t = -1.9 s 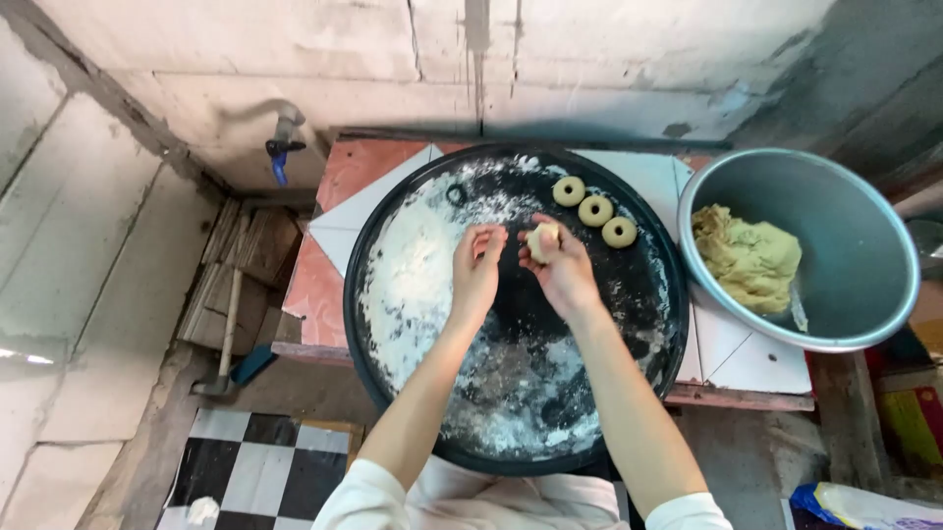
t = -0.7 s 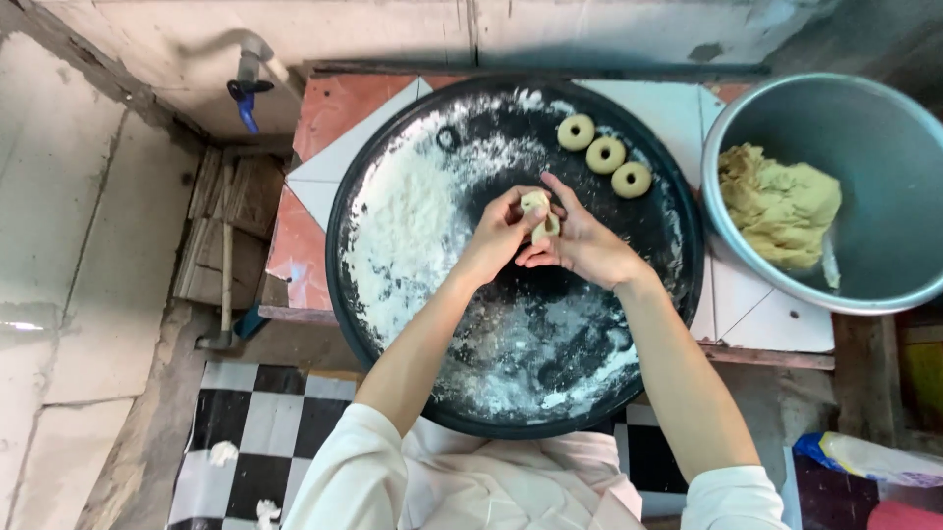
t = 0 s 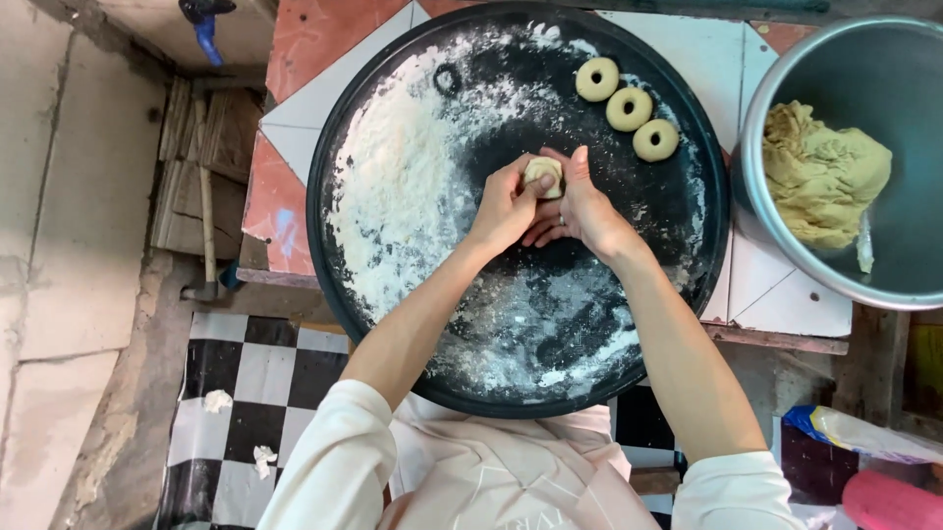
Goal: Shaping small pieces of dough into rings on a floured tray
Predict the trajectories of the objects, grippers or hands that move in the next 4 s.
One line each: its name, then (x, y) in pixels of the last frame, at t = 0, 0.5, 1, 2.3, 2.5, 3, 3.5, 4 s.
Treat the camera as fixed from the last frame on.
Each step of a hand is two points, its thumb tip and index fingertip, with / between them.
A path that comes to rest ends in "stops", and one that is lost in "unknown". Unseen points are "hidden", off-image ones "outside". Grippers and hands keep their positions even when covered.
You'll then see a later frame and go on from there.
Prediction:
small piece of dough: (542, 177) (503, 170) hidden hidden hidden hidden hidden hidden
left hand: (551, 174)/(557, 169) (497, 140)/(524, 163) (430, 125)/(471, 195) (599, 271)/(579, 141) (599, 272)/(569, 104) (593, 315)/(576, 135) (598, 243)/(559, 99) (595, 258)/(565, 109)
right hand: (590, 147)/(540, 152) (566, 162)/(538, 162) (554, 167)/(525, 175) (595, 220)/(579, 119) (603, 239)/(601, 121) (583, 255)/(613, 148) (604, 326)/(623, 179) (621, 271)/(648, 138)

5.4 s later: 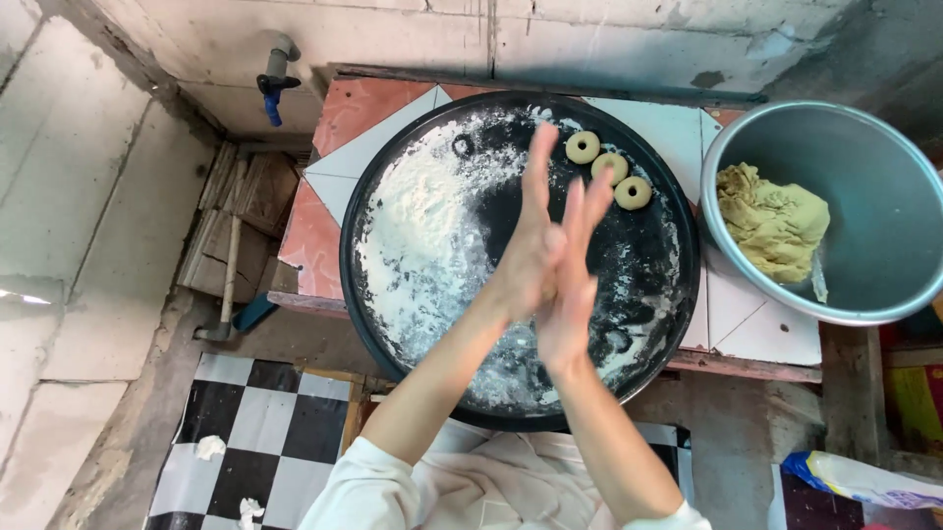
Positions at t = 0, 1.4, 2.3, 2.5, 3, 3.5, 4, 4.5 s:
small piece of dough: hidden (611, 283) (538, 248) (534, 259) (538, 263) (546, 254) (537, 225) (520, 237)
left hand: (562, 250)/(543, 131) (627, 374)/(603, 222) (539, 209)/(560, 207) (529, 205)/(564, 215) (544, 211)/(568, 238) (547, 198)/(561, 255) (545, 216)/(574, 234) (525, 203)/(557, 215)
right hand: (582, 283)/(581, 186) (647, 214)/(651, 153) (542, 248)/(523, 239) (541, 253)/(514, 250) (544, 252)/(524, 240) (557, 240)/(527, 265) (544, 243)/(528, 272) (533, 247)/(522, 275)

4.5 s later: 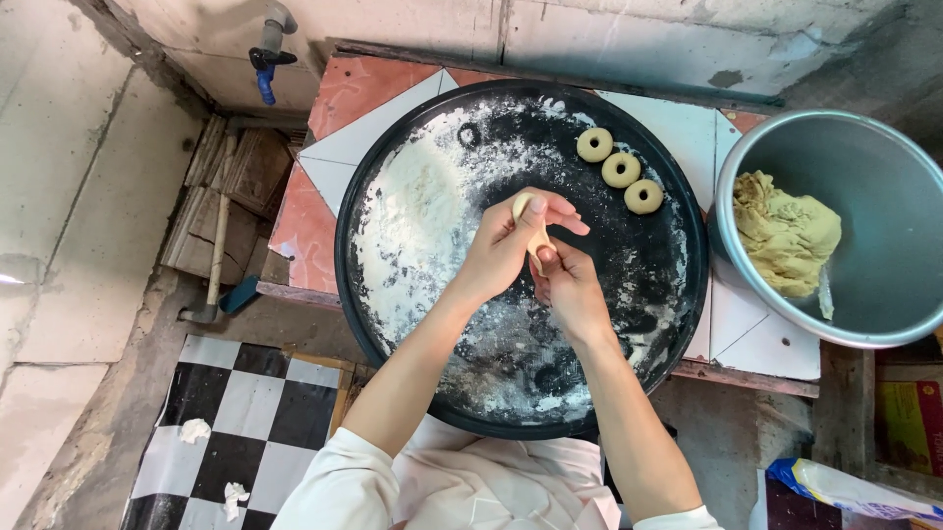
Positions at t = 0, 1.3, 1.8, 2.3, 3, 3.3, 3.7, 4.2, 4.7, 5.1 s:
small piece of dough: (533, 233) (488, 224) (534, 213) (518, 219) (542, 219) (532, 221) (505, 229) (540, 232) (483, 213) (487, 206)
left hand: (544, 199)/(577, 214) (438, 158)/(480, 159) (524, 196)/(561, 203) (522, 177)/(559, 200) (547, 195)/(578, 221) (519, 179)/(562, 194) (474, 172)/(512, 170) (564, 244)/(564, 199) (463, 174)/(491, 212) (487, 179)/(506, 179)
right hand: (544, 242)/(530, 271) (515, 281)/(501, 255) (531, 223)/(524, 199) (543, 217)/(553, 193) (538, 231)/(531, 252) (541, 232)/(524, 243) (521, 259)/(533, 205) (604, 215)/(581, 190) (549, 228)/(532, 216) (551, 218)/(536, 207)

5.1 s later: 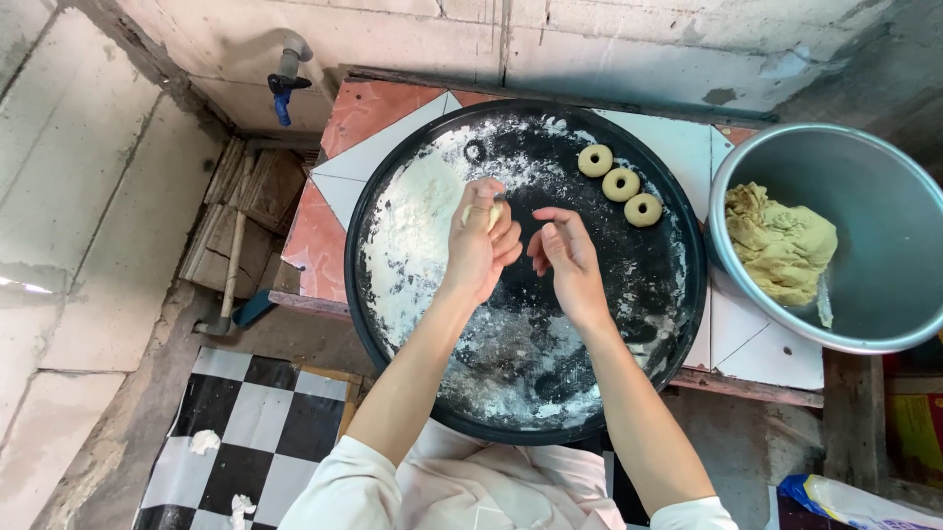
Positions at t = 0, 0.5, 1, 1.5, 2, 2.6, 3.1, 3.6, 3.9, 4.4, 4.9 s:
small piece of dough: (486, 216) (520, 253) (570, 244) (571, 244) (571, 248) (585, 242) (551, 234) (522, 250) (519, 222) (490, 220) (518, 235)
left hand: (486, 191)/(504, 190) (524, 227)/(527, 194) (463, 191)/(518, 173) (485, 197)/(506, 178) (505, 204)/(528, 183) (586, 260)/(596, 231) (586, 243)/(568, 224) (522, 214)/(535, 270) (518, 202)/(527, 200) (466, 190)/(492, 237) (522, 221)/(514, 195)
right hand: (547, 228)/(533, 217) (504, 258)/(521, 199) (582, 224)/(567, 256) (564, 235)/(584, 211) (590, 206)/(575, 239) (636, 206)/(594, 188) (594, 214)/(553, 218) (568, 220)/(540, 224) (577, 220)/(548, 215) (563, 222)/(542, 220) (560, 231)/(559, 200)

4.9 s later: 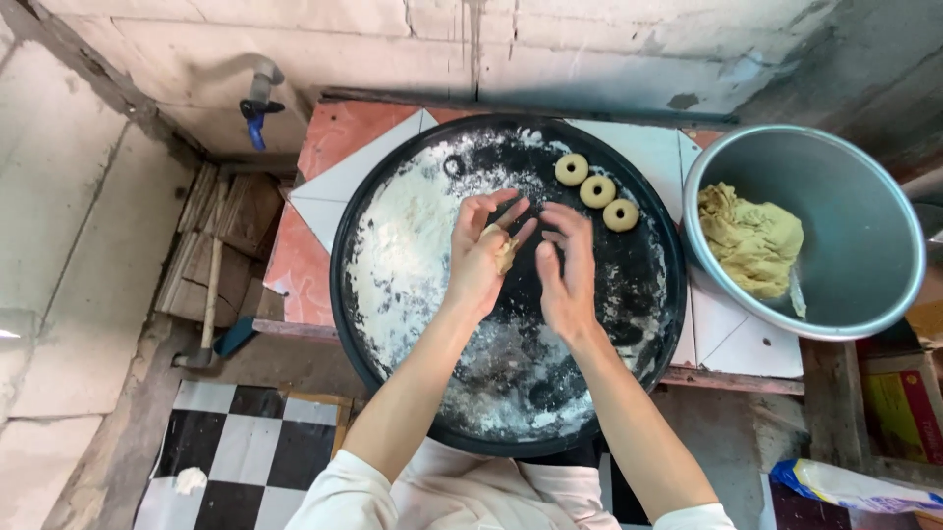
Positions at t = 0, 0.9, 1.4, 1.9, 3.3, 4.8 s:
small piece of dough: (502, 250) (537, 247) (549, 251) (561, 256) (495, 234) (537, 235)
left hand: (505, 236)/(496, 212) (532, 224)/(555, 219) (534, 221)/(566, 229) (536, 225)/(550, 208) (509, 224)/(509, 200) (478, 230)/(523, 194)
right hand: (544, 245)/(540, 215) (538, 243)/(519, 246) (554, 233)/(541, 283) (547, 244)/(542, 232) (557, 234)/(535, 226) (538, 241)/(527, 229)

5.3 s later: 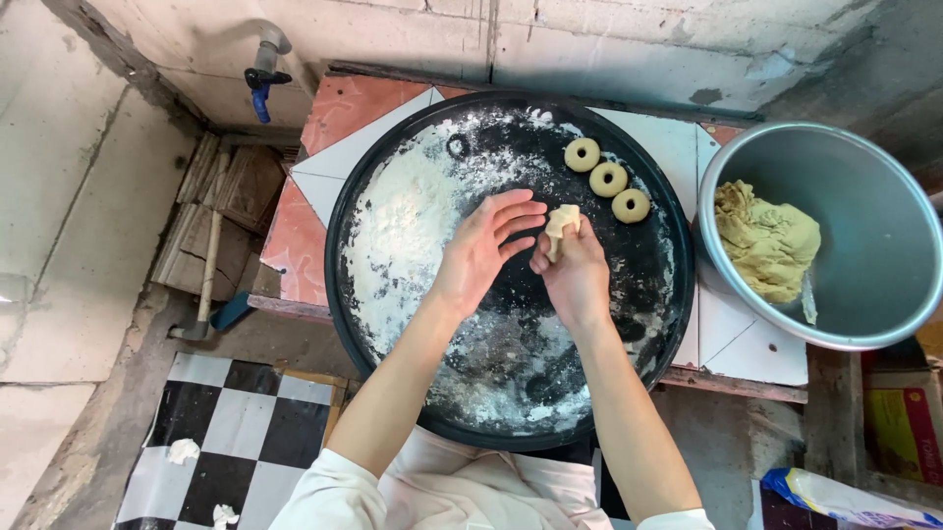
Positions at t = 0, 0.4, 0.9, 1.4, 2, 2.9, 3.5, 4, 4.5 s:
small piece of dough: (561, 225) (571, 230) (567, 238) (567, 250) (564, 269) (586, 368) (527, 348) (514, 329) (500, 310)
left hand: (486, 201)/(529, 191) (508, 208)/(531, 199) (508, 208)/(528, 201) (500, 205)/(525, 203) (480, 195)/(518, 201) (590, 384)/(591, 331) (535, 338)/(551, 334) (469, 305)/(494, 352) (508, 297)/(495, 284)
right hand: (570, 226)/(554, 217) (588, 222)/(564, 231) (584, 220)/(564, 223) (585, 241)/(574, 244) (572, 256)/(595, 224) (629, 329)/(583, 285) (584, 344)/(551, 311) (548, 334)/(521, 315) (540, 348)/(549, 306)

